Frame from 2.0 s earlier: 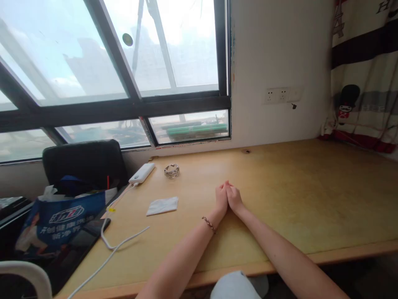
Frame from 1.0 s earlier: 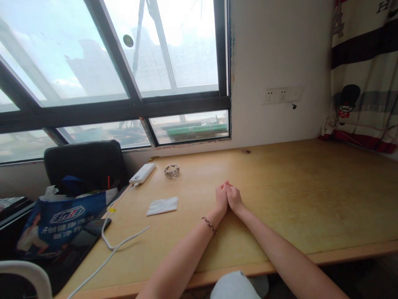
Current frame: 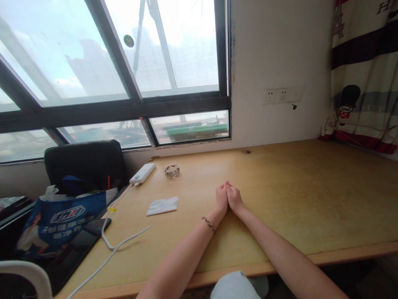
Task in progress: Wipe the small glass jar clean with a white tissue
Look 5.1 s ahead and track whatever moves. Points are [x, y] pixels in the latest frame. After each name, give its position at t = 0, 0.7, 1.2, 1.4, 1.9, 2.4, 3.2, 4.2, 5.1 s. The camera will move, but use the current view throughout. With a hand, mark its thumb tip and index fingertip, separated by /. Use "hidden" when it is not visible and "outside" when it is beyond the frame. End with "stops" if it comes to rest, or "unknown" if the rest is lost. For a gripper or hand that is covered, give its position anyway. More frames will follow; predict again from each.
white tissue: [163, 206] [163, 206] [163, 206] [163, 206] [163, 206] [163, 206] [225, 193] [216, 185] [220, 184]
left hand: [231, 184]/[232, 191] [231, 183]/[233, 191] [232, 183]/[232, 191] [231, 183]/[232, 191] [231, 183]/[232, 191] [225, 192]/[226, 196] [222, 198]/[223, 188] [220, 189]/[221, 187] [213, 185]/[215, 186]
right hand: [228, 182]/[221, 191] [228, 182]/[221, 191] [228, 182]/[221, 191] [227, 182]/[221, 191] [227, 182]/[221, 191] [229, 181]/[227, 196] [235, 179]/[231, 191] [222, 187]/[222, 186] [230, 183]/[228, 181]

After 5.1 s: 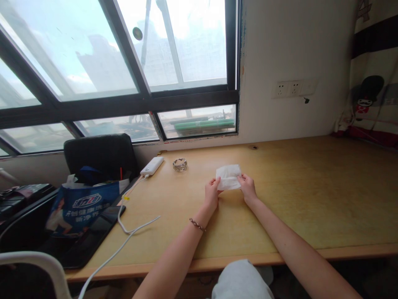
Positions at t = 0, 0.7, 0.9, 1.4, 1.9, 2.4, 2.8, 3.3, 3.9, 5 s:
small clear glass jar: [180, 165] [180, 165] [180, 165] [183, 165] [234, 172] [231, 176] [227, 175] [234, 176] [227, 174] [233, 176]
white tissue: [228, 177] [238, 176] [228, 185] [226, 185] [239, 175] [235, 176] [232, 176] [235, 183] [232, 181] [234, 187]
left hand: [220, 178]/[222, 179] [209, 176]/[211, 177] [188, 170]/[185, 167] [188, 168]/[186, 166] [237, 187]/[236, 185] [230, 179]/[227, 179] [228, 178]/[221, 177] [237, 186]/[229, 180] [229, 179]/[223, 178] [232, 180]/[233, 180]
right hand: [237, 176]/[235, 175] [243, 175]/[241, 177] [234, 179]/[234, 186] [233, 178]/[236, 188] [241, 173]/[239, 171] [238, 172]/[234, 172] [242, 171]/[235, 174] [233, 178]/[236, 182] [235, 175]/[231, 177] [238, 175]/[237, 186]

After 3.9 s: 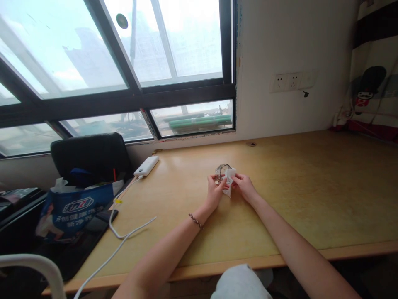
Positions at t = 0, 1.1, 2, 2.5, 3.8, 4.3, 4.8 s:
small clear glass jar: [224, 174] [230, 176] stops
left hand: [226, 179]/[220, 178] [229, 180]/[231, 180] stops
right hand: [232, 175]/[229, 177] [236, 174]/[234, 186] [234, 177]/[234, 182] [232, 177]/[234, 186] [235, 176]/[238, 181] stops

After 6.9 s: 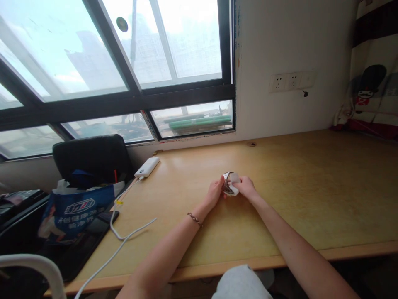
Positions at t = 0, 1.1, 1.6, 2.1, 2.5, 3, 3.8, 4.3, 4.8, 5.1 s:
small clear glass jar: [231, 183] [231, 179] [229, 180] [230, 177] [230, 182] [231, 176] [238, 172] [227, 177] [236, 176] [232, 180]
white tissue: hidden [235, 187] [233, 185] [236, 186] [235, 186] [237, 183] [231, 179] [226, 184] [219, 179] [219, 183]
left hand: [223, 176]/[232, 184] [223, 177]/[232, 183] [220, 176]/[229, 188] [226, 178]/[233, 180] [222, 176]/[229, 191] [229, 180]/[233, 181] [236, 185]/[238, 187] [227, 180]/[229, 184] [220, 176]/[221, 182] [218, 181]/[216, 175]

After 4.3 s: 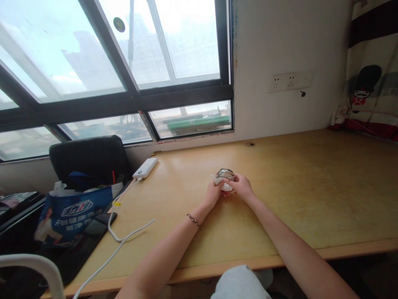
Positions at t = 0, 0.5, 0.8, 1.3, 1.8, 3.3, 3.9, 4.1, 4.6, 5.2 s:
small clear glass jar: [226, 177] [235, 176] [231, 180] [234, 182] [232, 183] [232, 179] [230, 179] [230, 179] [230, 176] [229, 175]
white tissue: [225, 184] [218, 179] [218, 183] [227, 177] [223, 177] [221, 178] [223, 179] [221, 178] [220, 178] [205, 170]
left hand: [226, 180]/[228, 184] [219, 176]/[220, 182] [217, 181]/[214, 176] [227, 186]/[231, 180] [227, 184]/[230, 182] [238, 191]/[232, 189] [235, 190]/[237, 183] [236, 192]/[234, 177] [235, 189]/[234, 185] [214, 174]/[212, 167]
right hand: [226, 180]/[229, 179] [238, 172]/[236, 177] [233, 175]/[233, 179] [235, 172]/[233, 177] [233, 173]/[232, 180] [237, 173]/[234, 175] [235, 174]/[231, 176] [235, 174]/[231, 176] [236, 173]/[232, 174] [231, 174]/[231, 172]

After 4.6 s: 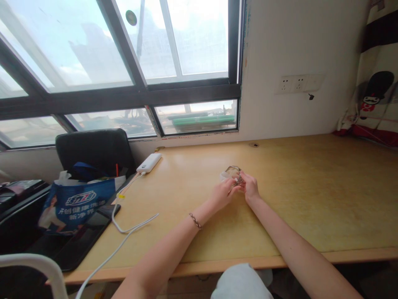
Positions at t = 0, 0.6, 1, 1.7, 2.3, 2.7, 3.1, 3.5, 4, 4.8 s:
small clear glass jar: [234, 175] [234, 174] [228, 175] [224, 172] [237, 173] [241, 176] [239, 181] [239, 183] [245, 177] [247, 177]
white tissue: [225, 177] [210, 168] [217, 167] [221, 170] [219, 170] [222, 171] [224, 172] [225, 171] [226, 172] [228, 174]
left hand: [240, 188]/[238, 184] [219, 172]/[217, 165] [220, 172]/[222, 165] [217, 170]/[222, 167] [230, 183]/[227, 168] [233, 186]/[233, 170] [231, 184]/[233, 173] [235, 187]/[237, 172] [238, 192]/[240, 175] [238, 193]/[241, 177]
right hand: [241, 172]/[236, 173] [236, 173]/[235, 171] [228, 183]/[230, 169] [227, 181]/[227, 167] [250, 167]/[233, 166] [251, 169]/[239, 169] [245, 170]/[235, 174] [244, 169]/[234, 173] [255, 167]/[246, 168] [254, 167]/[247, 168]

